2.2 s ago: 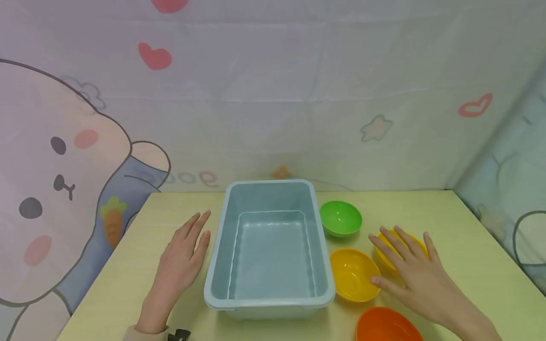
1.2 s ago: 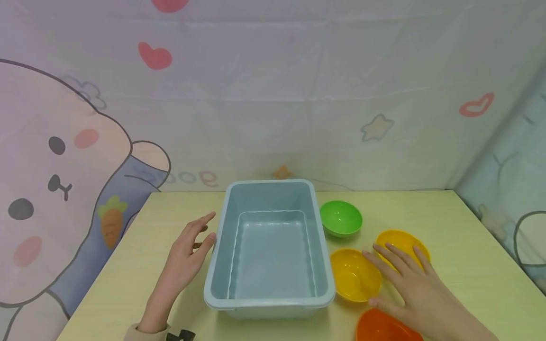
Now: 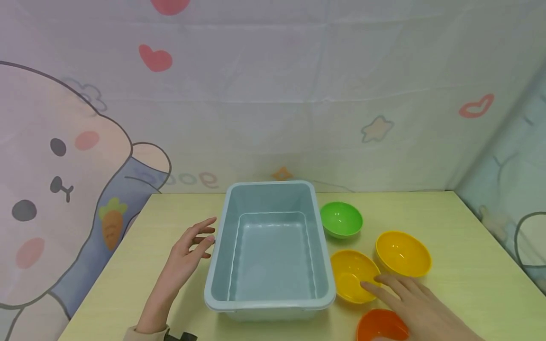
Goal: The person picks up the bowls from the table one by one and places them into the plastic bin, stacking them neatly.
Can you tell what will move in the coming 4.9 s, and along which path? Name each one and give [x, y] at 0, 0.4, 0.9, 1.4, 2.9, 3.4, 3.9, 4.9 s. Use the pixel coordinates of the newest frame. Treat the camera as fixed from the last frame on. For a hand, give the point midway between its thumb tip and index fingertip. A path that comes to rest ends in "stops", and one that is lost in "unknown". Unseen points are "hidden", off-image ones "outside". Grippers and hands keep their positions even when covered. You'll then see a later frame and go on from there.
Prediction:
right hand: [357, 306] [356, 314] [355, 321] [352, 324] [350, 331] stops

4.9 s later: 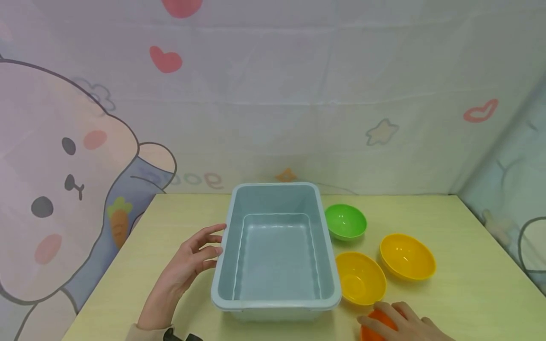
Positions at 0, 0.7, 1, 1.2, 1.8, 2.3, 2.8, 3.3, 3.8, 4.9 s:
orange bowl: [390, 332] [384, 327] [383, 323] [382, 321] [377, 315] [371, 307] [362, 292] [361, 281] [346, 268] [313, 237]
right hand: [352, 335] [347, 327] [347, 319] [349, 317] [343, 312] [337, 307] [328, 293] [336, 279] [324, 269] [295, 242]

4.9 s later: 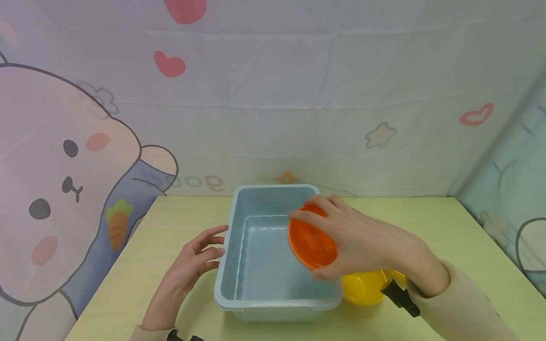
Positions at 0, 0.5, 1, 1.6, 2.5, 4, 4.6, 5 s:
orange bowl: [315, 237] [301, 229] [288, 217] [275, 212] [271, 212] [268, 222] [266, 225] [266, 230]
right hand: [297, 242] [284, 233] [273, 219] [257, 213] [251, 209] [249, 219] [249, 221] [250, 226]

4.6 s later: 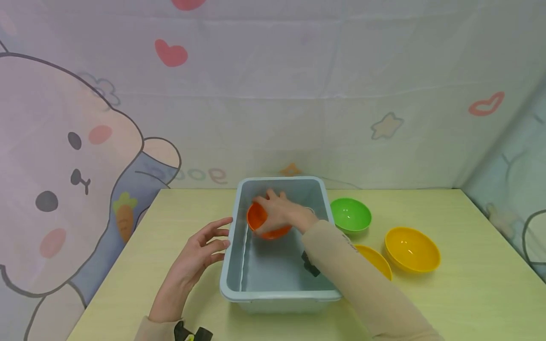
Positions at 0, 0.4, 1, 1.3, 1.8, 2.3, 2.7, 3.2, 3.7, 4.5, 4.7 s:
orange bowl: [270, 218] [270, 223] [271, 226] [272, 228] stops
right hand: [253, 214] [254, 219] [255, 223] [256, 224] [257, 225] [256, 226] [257, 227] [258, 226] [259, 225] [263, 221] [263, 222]

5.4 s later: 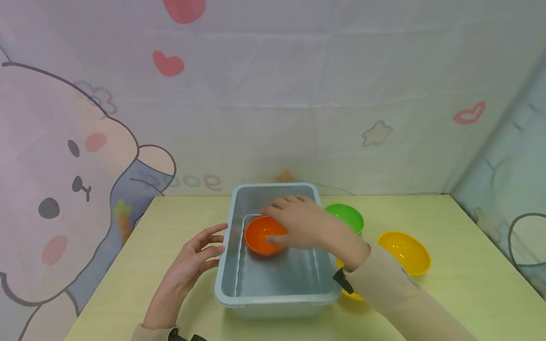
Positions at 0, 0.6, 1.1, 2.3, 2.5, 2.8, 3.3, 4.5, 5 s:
right hand: [264, 224] [273, 230] [279, 233] [305, 230] [309, 230] [314, 231] [321, 234] [334, 250] [332, 258]

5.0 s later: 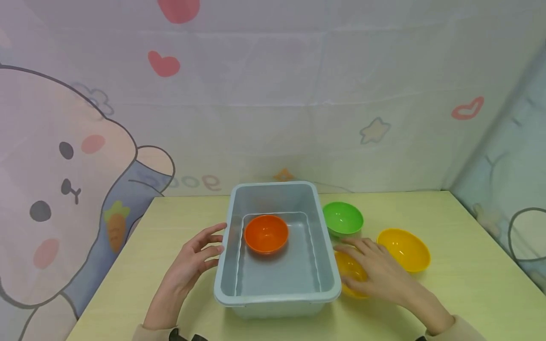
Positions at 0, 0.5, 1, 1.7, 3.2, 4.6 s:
yellow bowl: [356, 272] [356, 271] [355, 269] [354, 269] [356, 266] [359, 258]

